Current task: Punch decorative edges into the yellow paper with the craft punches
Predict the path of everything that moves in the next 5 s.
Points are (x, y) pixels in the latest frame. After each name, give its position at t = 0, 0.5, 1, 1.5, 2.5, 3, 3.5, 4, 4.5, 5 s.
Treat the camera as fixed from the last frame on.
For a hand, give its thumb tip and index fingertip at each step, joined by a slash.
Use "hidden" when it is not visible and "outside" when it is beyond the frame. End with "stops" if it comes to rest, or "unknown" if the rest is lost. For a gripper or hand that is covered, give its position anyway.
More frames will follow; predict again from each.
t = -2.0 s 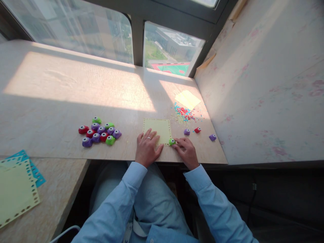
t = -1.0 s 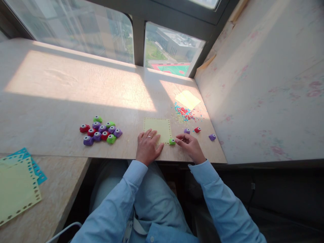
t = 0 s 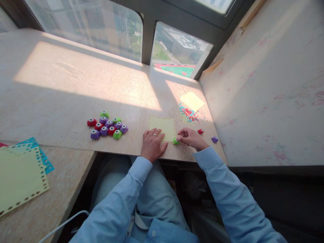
green craft punch: (176, 141) (176, 141) (176, 141) (180, 141) (195, 141) (160, 150) (141, 143) (140, 138) stops
left hand: (167, 142)/(166, 137) (167, 142)/(166, 137) (166, 142)/(165, 137) (166, 142)/(165, 137) (165, 143)/(166, 138) (163, 153)/(163, 150) (142, 144)/(143, 139) (138, 140)/(141, 135) (142, 141)/(142, 134) (142, 141)/(142, 136)
right hand: (176, 139)/(179, 136) (176, 140)/(177, 136) (175, 140)/(176, 136) (180, 139)/(180, 139) (197, 139)/(197, 140) (162, 149)/(165, 150) (184, 150)/(180, 146) (188, 148)/(183, 137) (175, 147)/(177, 138) (178, 143)/(180, 138)

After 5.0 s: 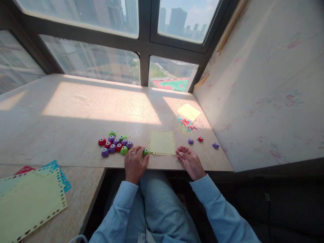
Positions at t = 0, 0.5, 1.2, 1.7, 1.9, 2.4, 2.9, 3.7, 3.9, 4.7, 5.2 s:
yellow paper with punched edges: (162, 142) (163, 142) (164, 144) (164, 146) (164, 147) (165, 146) (166, 144) (169, 149) (154, 160) outside outside
left hand: (147, 154)/(146, 149) (147, 154)/(145, 149) (145, 154)/(145, 148) (145, 154)/(144, 149) (145, 154)/(144, 149) (145, 155)/(144, 150) (145, 154)/(145, 148) (151, 159)/(148, 153) (152, 167)/(152, 165) (55, 209)/(55, 204) (109, 171)/(110, 168)
right hand: (180, 152)/(181, 147) (175, 149)/(177, 146) (176, 149)/(176, 147) (177, 150)/(176, 150) (178, 150)/(177, 150) (178, 150)/(178, 151) (178, 149)/(180, 150) (183, 155)/(184, 154) (174, 161)/(174, 160) (180, 165)/(182, 159) (181, 160)/(181, 156)

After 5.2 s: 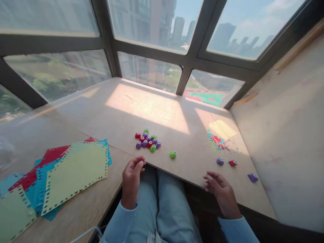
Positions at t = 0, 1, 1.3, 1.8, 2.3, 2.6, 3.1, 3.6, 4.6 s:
plain yellow paper sheet: (223, 130) (225, 127) (226, 128) (238, 124) (224, 151) (205, 162) (202, 163) (197, 161) (191, 163)
left hand: (144, 161)/(143, 158) (189, 172)/(192, 171) (191, 174)/(193, 172) (190, 173)/(192, 172) (191, 171)/(189, 169) (195, 166)/(192, 163) (198, 166)/(194, 165) (193, 166)/(189, 165) (188, 167)/(185, 166)
right hand: (209, 176)/(208, 173) (226, 139)/(224, 140) (227, 138)/(226, 139) (252, 132)/(249, 131) (251, 161)/(250, 157) (230, 166)/(227, 162) (224, 167)/(221, 164) (224, 167)/(221, 163) (227, 143)/(226, 142)

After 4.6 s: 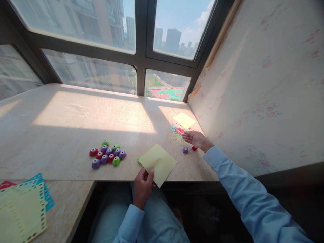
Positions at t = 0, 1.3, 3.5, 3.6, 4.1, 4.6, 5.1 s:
purple craft punch: (209, 154) (209, 154) (209, 154) (209, 154) (208, 152) (204, 146) (205, 149)
right hand: (186, 133)/(185, 133) (203, 135)/(200, 132) (199, 134)/(198, 133) (203, 139)/(201, 136) (207, 153)/(204, 148) (203, 146)/(202, 144) (189, 150)/(187, 144)

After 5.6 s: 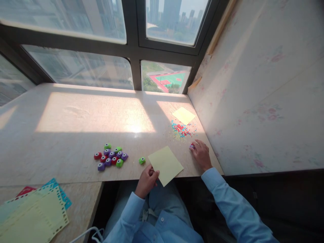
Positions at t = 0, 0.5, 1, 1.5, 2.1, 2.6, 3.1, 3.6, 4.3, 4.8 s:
plain yellow paper sheet: (165, 165) (166, 165) (166, 162) (169, 162) (170, 161) (167, 164) stops
left hand: (160, 171)/(159, 169) (155, 170)/(156, 163) (162, 184)/(166, 176) (161, 183)/(165, 175) (160, 184)/(165, 176) (161, 182)/(165, 175) (143, 172)/(146, 168) (133, 163)/(134, 163) (165, 166)/(162, 171) (166, 171)/(166, 170)
right hand: (192, 147)/(190, 144) (175, 164)/(177, 155) (163, 165)/(160, 162) (152, 162)/(150, 163) (150, 162)/(150, 158) (180, 136)/(179, 137) (185, 144)/(183, 145) (191, 144)/(189, 144) (189, 162)/(185, 161) (168, 174)/(165, 172)

